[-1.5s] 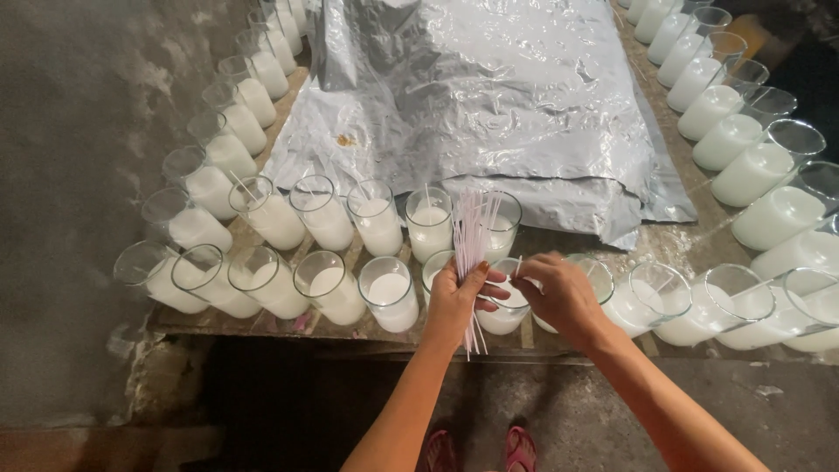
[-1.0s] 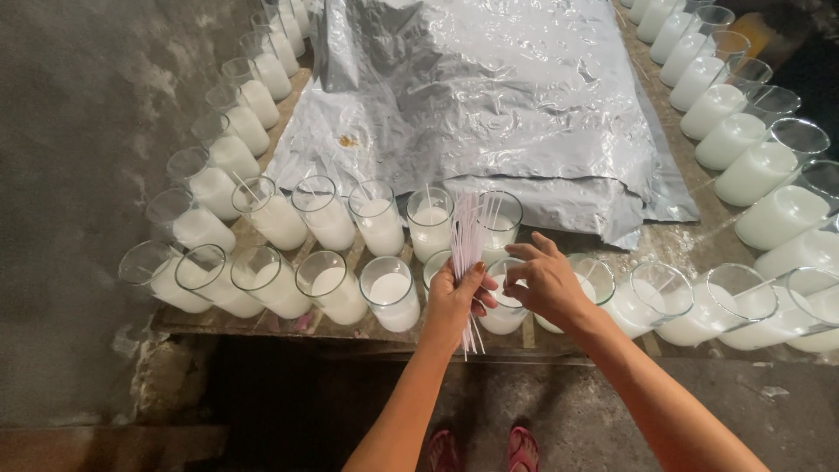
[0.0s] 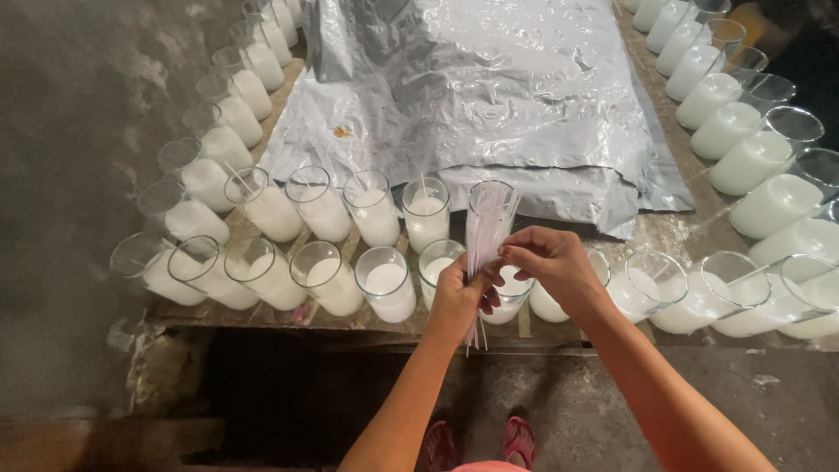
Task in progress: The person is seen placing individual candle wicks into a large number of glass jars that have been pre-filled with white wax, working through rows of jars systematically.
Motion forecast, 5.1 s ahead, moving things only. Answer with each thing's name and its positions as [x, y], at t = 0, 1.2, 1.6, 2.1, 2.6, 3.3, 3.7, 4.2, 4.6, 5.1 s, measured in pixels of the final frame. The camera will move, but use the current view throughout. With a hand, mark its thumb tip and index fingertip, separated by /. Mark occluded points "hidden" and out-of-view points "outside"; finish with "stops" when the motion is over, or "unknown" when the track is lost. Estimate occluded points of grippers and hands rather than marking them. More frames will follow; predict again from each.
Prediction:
bundle of white wicks: [481, 260] [398, 290] [397, 289] [399, 291] [389, 287] [374, 291] [343, 312] [332, 314] [332, 312] [333, 300]
single white wick: [499, 249] [460, 246] [459, 246] [456, 261] [431, 266] stops
single white wick: hidden hidden hidden hidden hidden [393, 263] [391, 251] [387, 257] [384, 247] [382, 243]
left hand: [497, 265]/[497, 270] [412, 294]/[414, 297] [410, 293]/[413, 297] [412, 290]/[416, 296] [400, 291]/[408, 295] [388, 295]/[393, 301] [356, 309]/[362, 317] [345, 314]/[355, 329] [346, 313]/[351, 321] [354, 301]/[354, 310]
right hand: [505, 250]/[503, 242] [460, 257]/[457, 253] [461, 256]/[458, 251] [457, 271]/[455, 268] [427, 263]/[423, 253] [397, 258]/[399, 256] [401, 248]/[396, 244] [392, 259]/[392, 259] [391, 259]/[394, 266] [387, 257]/[387, 259]

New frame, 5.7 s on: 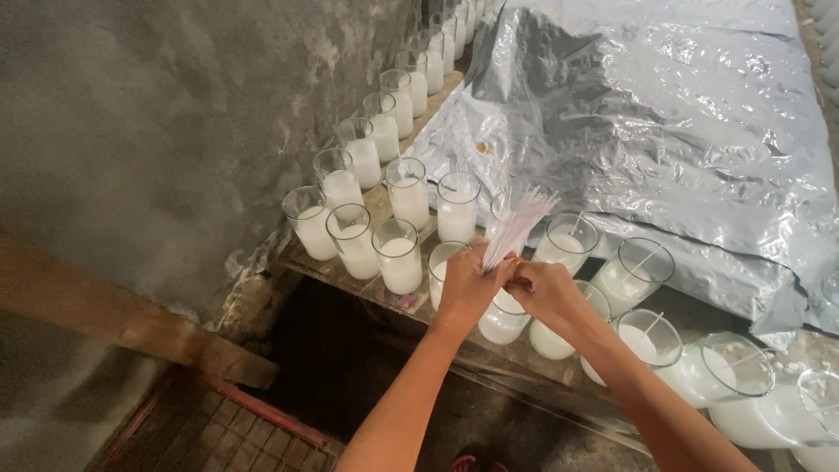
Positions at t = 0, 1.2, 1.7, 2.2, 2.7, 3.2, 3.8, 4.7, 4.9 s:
bundle of white wicks: [505, 245] [507, 269] [479, 256] [411, 246] [399, 236] [395, 237] [400, 241] [417, 245] [417, 250]
single white wick: hidden hidden [497, 252] [509, 218] [470, 253] [470, 256] [467, 268] hidden hidden
left hand: [520, 258]/[506, 269] [512, 287]/[507, 288] [501, 271]/[485, 291] [421, 256]/[421, 272] [410, 243]/[414, 257] [406, 244]/[410, 258] [407, 248]/[415, 258] [422, 252]/[436, 261] [422, 257]/[436, 265]
right hand: [508, 287]/[511, 289] [535, 284]/[524, 276] [494, 257]/[495, 252] [513, 221]/[512, 217] [464, 259]/[466, 252] [466, 262]/[468, 257] [465, 276]/[465, 273] [437, 235]/[435, 241] [442, 235]/[442, 240]

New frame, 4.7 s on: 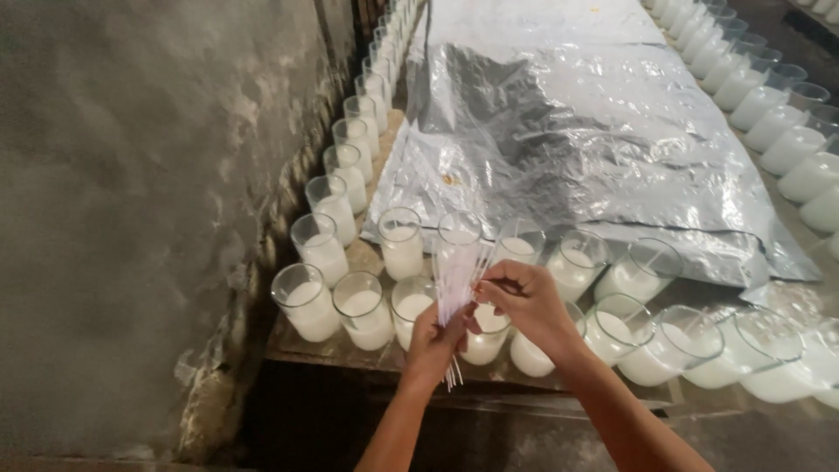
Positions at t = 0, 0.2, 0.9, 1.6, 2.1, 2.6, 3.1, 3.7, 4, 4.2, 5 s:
bundle of white wicks: [452, 302] [452, 306] [366, 303] [346, 307] [350, 305] [369, 314] [341, 309] [268, 301] [266, 314] [262, 321] [248, 339]
single white wick: [480, 279] [481, 284] [445, 278] [430, 281] [424, 288] [416, 297] stops
single white wick: hidden hidden hidden hidden hidden hidden [369, 273] [370, 283] [367, 283] [364, 283] [371, 293]
left hand: [463, 309]/[476, 313] [461, 313]/[474, 316] [384, 302]/[393, 309] [364, 304]/[374, 318] [368, 302]/[379, 310] [383, 311]/[396, 314] [352, 311]/[363, 317] [283, 300]/[296, 307] [281, 312]/[295, 319] [276, 317]/[292, 321] [265, 334]/[280, 334]
right hand: [477, 286]/[476, 293] [482, 285]/[484, 291] [449, 279]/[448, 274] [431, 288]/[430, 284] [422, 303]/[425, 300] [407, 292]/[401, 279] [395, 248]/[389, 251] [366, 288]/[367, 291] [363, 290]/[363, 292] [362, 288]/[360, 292] [373, 295]/[371, 298]

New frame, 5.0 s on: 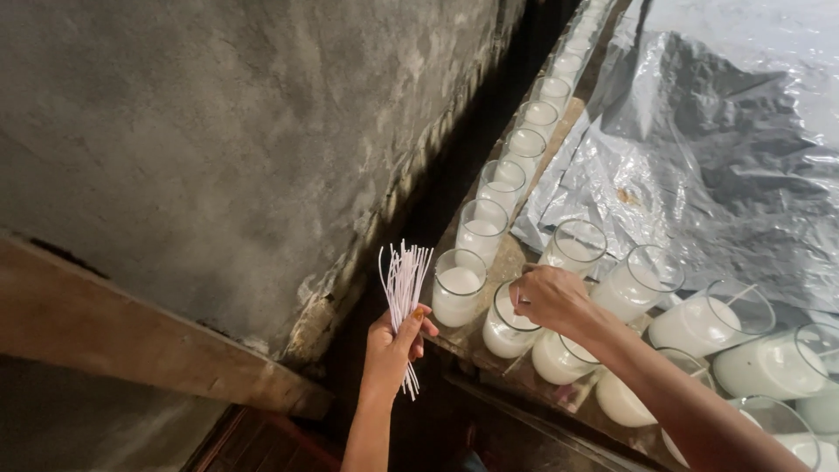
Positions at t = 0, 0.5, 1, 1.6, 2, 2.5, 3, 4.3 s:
bundle of white wicks: [402, 309] [431, 283] [454, 224] [447, 207] [454, 218] [437, 188] [432, 193] [448, 213]
single white wick: hidden hidden [485, 213] [497, 197] [521, 236] [485, 293] [481, 289] [455, 267]
left hand: [419, 311]/[430, 314] [451, 285]/[462, 297] [463, 236]/[470, 251] [447, 218]/[450, 239] [452, 229]/[452, 242] [436, 196]/[441, 210] [431, 198]/[437, 215] [446, 221]/[452, 236]
right hand: [522, 304]/[518, 306] [506, 267]/[495, 261] [474, 228]/[470, 237] [478, 209]/[482, 205] [509, 243]/[514, 235] [469, 292]/[473, 288] [466, 290]/[465, 289] [461, 267]/[472, 243]

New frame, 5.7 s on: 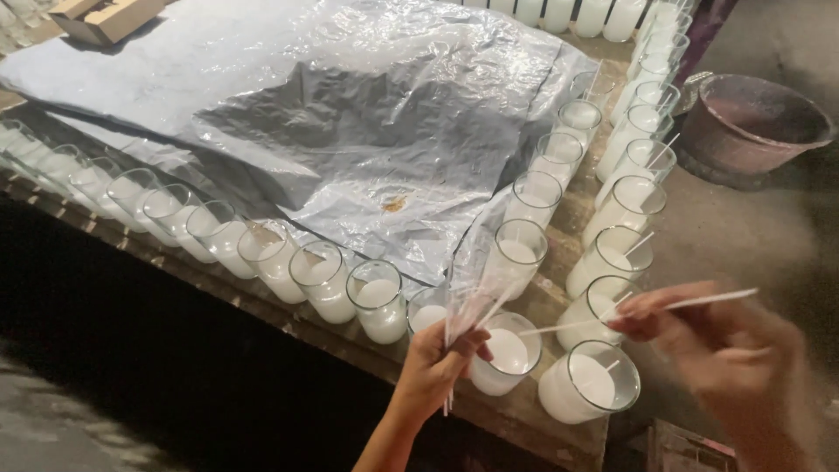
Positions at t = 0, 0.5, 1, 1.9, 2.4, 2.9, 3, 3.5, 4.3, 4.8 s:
bundle of white wicks: [461, 321] [422, 301] [431, 296] [456, 306] [441, 303] [375, 305] [362, 299] [351, 295] [363, 301] [356, 298]
single white wick: [636, 312] [536, 326] [534, 328] [513, 338] stops
single white wick: hidden hidden hidden hidden [488, 287] [497, 290] [469, 297] [448, 301] [441, 309] [416, 301]
left hand: [482, 336]/[488, 343] [443, 307]/[449, 319] [450, 304]/[455, 317] [472, 314]/[485, 319] [459, 311]/[468, 321] [394, 303]/[407, 309] [379, 298]/[394, 302] [367, 295]/[382, 300] [378, 298]/[397, 306] [374, 301]/[387, 310]
right hand: [631, 317]/[629, 317] [532, 334]/[532, 339] [531, 336]/[528, 342] [507, 351]/[508, 317] [476, 314]/[473, 302] [500, 291]/[497, 289] [467, 307]/[467, 299] [446, 306]/[447, 308] [435, 326]/[438, 320] [405, 266]/[397, 270]

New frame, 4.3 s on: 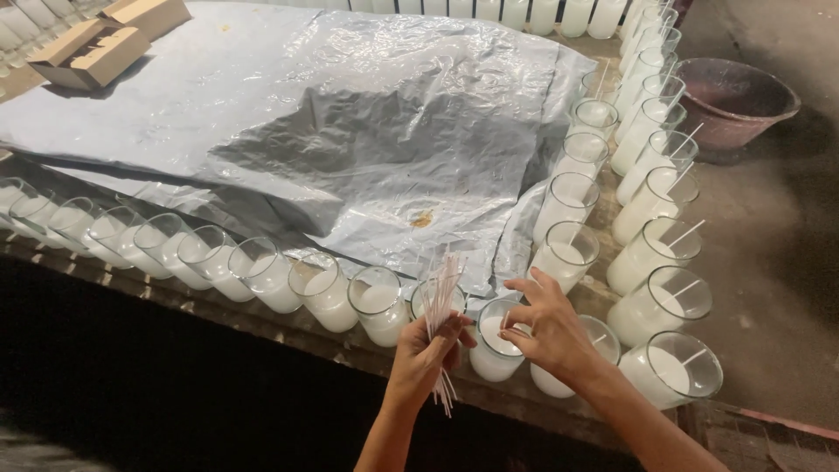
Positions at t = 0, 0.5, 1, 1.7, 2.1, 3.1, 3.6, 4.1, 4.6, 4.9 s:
bundle of white wicks: [438, 324] [434, 322] [359, 325] [354, 320] [354, 321] [375, 330] [354, 300] [307, 290] [311, 303] [325, 310]
single white wick: hidden [477, 283] [455, 283] [443, 289] [442, 299] hidden hidden hidden hidden hidden
single white wick: hidden hidden hidden hidden hidden hidden hidden [331, 266] [360, 269] [423, 237]
left hand: [455, 319]/[472, 324] [455, 323]/[466, 329] [378, 323]/[391, 327] [369, 318]/[383, 320] [371, 315]/[384, 320] [393, 334]/[398, 314] [369, 299]/[375, 317] [317, 303]/[324, 314] [326, 311]/[331, 322] [336, 320]/[344, 321]
right hand: [502, 338]/[504, 332] [489, 284]/[480, 289] [453, 294]/[452, 296] [441, 298]/[445, 304] [441, 307]/[447, 308] [379, 319]/[384, 322] [367, 290]/[368, 285] [313, 284]/[317, 283] [362, 273]/[358, 276] [409, 242]/[409, 246]

